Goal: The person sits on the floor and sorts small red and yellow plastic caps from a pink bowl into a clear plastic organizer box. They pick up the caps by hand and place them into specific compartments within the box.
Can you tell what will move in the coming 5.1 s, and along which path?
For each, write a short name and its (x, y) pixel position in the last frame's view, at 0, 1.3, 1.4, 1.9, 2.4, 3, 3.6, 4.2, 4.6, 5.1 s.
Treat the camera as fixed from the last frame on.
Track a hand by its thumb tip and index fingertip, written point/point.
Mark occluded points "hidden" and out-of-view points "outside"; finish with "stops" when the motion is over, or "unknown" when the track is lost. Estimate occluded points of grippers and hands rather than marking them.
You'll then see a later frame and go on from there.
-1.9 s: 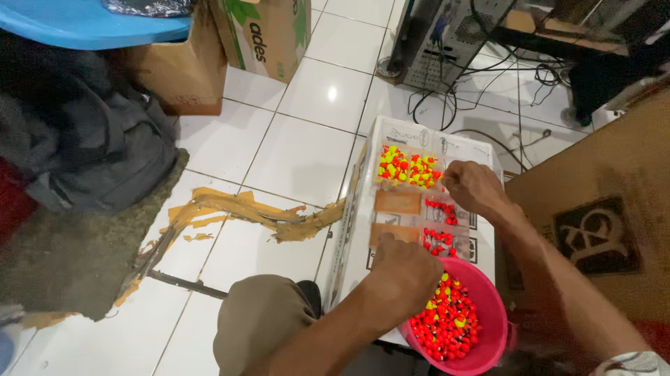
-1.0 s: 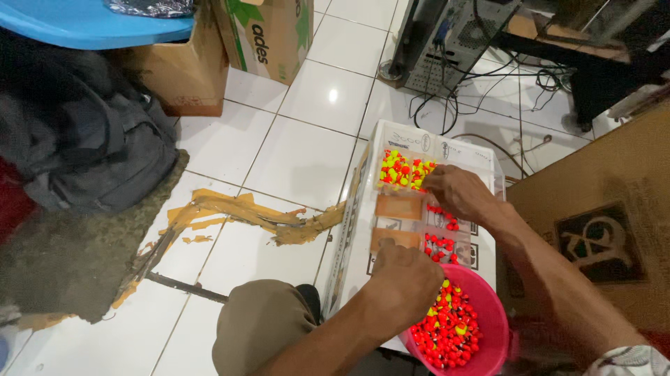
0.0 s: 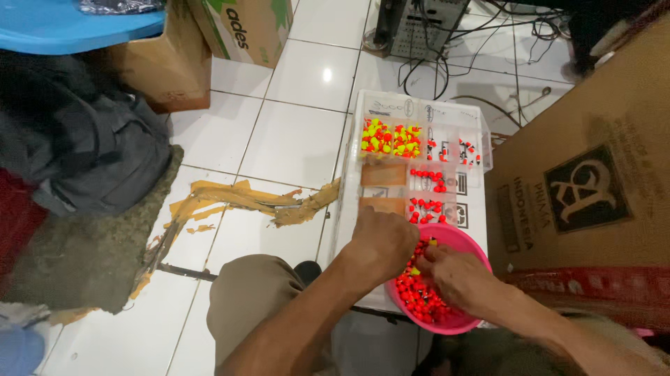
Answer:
yellow and red plastic cap: hidden hidden (431, 225) (423, 146) (415, 145) hidden hidden hidden hidden hidden
yellow and red plastic cap: hidden hidden hidden hidden hidden hidden hidden hidden (450, 210) (435, 151)
left hand: (394, 244)/(398, 252) (404, 246)/(410, 253) (403, 248)/(405, 241) (390, 238)/(396, 241) (393, 235)/(396, 242) (394, 239)/(395, 234) (396, 245)/(398, 249) (414, 247)/(414, 252) (411, 238)/(409, 240) (401, 238)/(410, 245)
right hand: (429, 277)/(418, 268) (445, 242)/(439, 251) (446, 225)/(434, 231) (432, 140)/(437, 147) (434, 149)/(418, 147) (443, 264)/(435, 260) (441, 280)/(429, 275) (439, 236)/(436, 247) (442, 221)/(437, 220) (438, 163)/(440, 162)

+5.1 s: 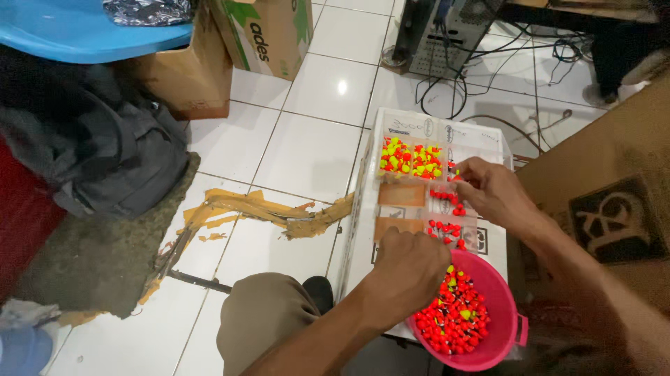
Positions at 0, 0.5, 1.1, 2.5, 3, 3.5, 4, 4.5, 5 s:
yellow and red plastic cap: (455, 174) (437, 157) hidden hidden hidden hidden hidden hidden hidden
left hand: (419, 263)/(428, 270) (423, 281)/(431, 289) (432, 278)/(438, 283) (427, 280)/(430, 287) (424, 284)/(430, 290) (417, 274)/(425, 279) (413, 262)/(419, 274) (408, 268)/(415, 279) (411, 273)/(416, 280)
right hand: (459, 187)/(460, 185) (440, 161)/(442, 166) (399, 160)/(402, 162) (441, 157)/(442, 164) (445, 158)/(444, 169) (448, 174)/(443, 172) (482, 298)/(454, 276) (447, 285)/(436, 271) (445, 285)/(436, 281)

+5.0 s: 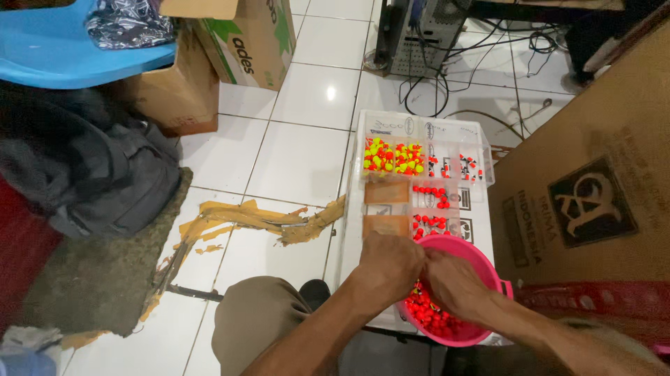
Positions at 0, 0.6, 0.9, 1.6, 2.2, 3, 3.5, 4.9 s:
yellow and red plastic cap: hidden hidden hidden (448, 251) (393, 140) hidden hidden hidden
left hand: (399, 265)/(405, 272) (401, 265)/(404, 272) (399, 264)/(406, 268) (397, 271)/(403, 279) (411, 283)/(416, 265) (409, 286)/(417, 268) (410, 276)/(413, 278) (402, 268)/(404, 273)
right hand: (434, 276)/(425, 272) (441, 281)/(422, 281) (443, 285)/(429, 276) (455, 257)/(434, 261) (402, 145)/(402, 147) (393, 141)/(388, 139) (408, 150)/(388, 131) (447, 278)/(424, 267)

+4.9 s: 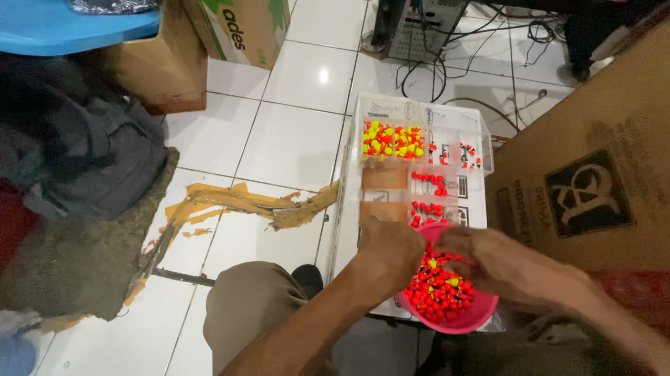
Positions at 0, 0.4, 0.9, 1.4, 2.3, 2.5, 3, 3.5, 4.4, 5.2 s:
yellow and red plastic cap: hidden hidden hidden hidden hidden hidden hidden hidden (446, 254) (444, 195)
left hand: (399, 256)/(400, 260) (398, 249)/(399, 259) (400, 255)/(397, 255) (399, 252)/(399, 258) (402, 252)/(401, 256) (408, 258)/(401, 258) (401, 250)/(401, 258) (401, 254)/(401, 257) (416, 254)/(425, 255) (401, 253)/(405, 259)
right hand: (447, 266)/(424, 255) (442, 285)/(422, 260) (435, 286)/(423, 272) (436, 306)/(415, 263) (444, 274)/(425, 267) (427, 287)/(416, 273) (428, 282)/(421, 274) (428, 295)/(423, 279) (456, 255)/(456, 262) (457, 202)/(472, 212)

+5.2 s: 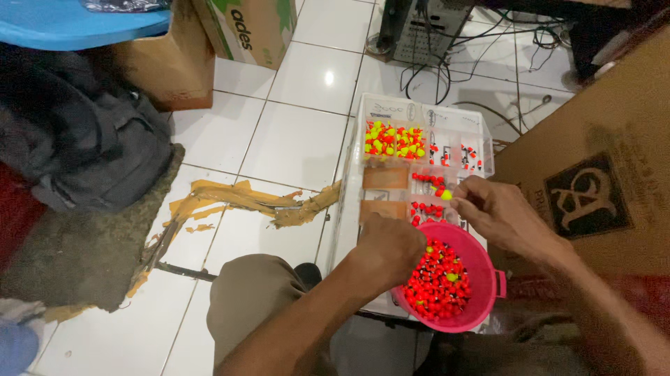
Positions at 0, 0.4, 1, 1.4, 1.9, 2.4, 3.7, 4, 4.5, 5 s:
left hand: (400, 252)/(404, 258) (399, 251)/(400, 257) (400, 259)/(407, 264) (401, 256)/(405, 263) (401, 262)/(408, 269) (402, 258)/(408, 268) (404, 251)/(403, 246) (406, 246)/(412, 248) (420, 251)/(427, 242) (404, 240)/(412, 238)
right hand: (456, 202)/(471, 212) (400, 158)/(398, 159) (386, 150)/(388, 154) (380, 162)/(389, 151) (394, 143)/(394, 148) (402, 145)/(399, 143) (443, 280)/(402, 273) (452, 275)/(413, 262) (449, 238)/(440, 228) (449, 233)/(443, 233)

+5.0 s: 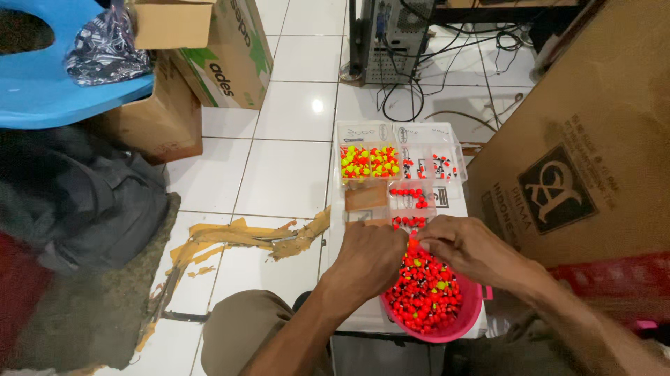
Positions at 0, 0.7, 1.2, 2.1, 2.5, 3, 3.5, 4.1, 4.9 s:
yellow and red plastic cap: (412, 243) (399, 155) hidden hidden hidden hidden hidden hidden hidden
small red and black plastic cap: hidden hidden hidden hidden hidden (426, 249) (429, 251) (428, 259) (456, 171)
left hand: (384, 256)/(391, 253) (373, 256)/(375, 254) (370, 255)/(373, 256) (381, 253)/(383, 251) (390, 255)/(390, 249) (416, 261)/(413, 252) (418, 257)/(404, 270) (422, 264)/(410, 271) (404, 251)/(401, 258)
right hand: (420, 244)/(414, 244) (407, 156)/(403, 161) (404, 164)/(407, 170) (417, 300)/(395, 286) (432, 284)/(388, 280) (431, 246)/(420, 247) (433, 248)/(421, 248) (432, 258)/(423, 259) (459, 166)/(457, 166)

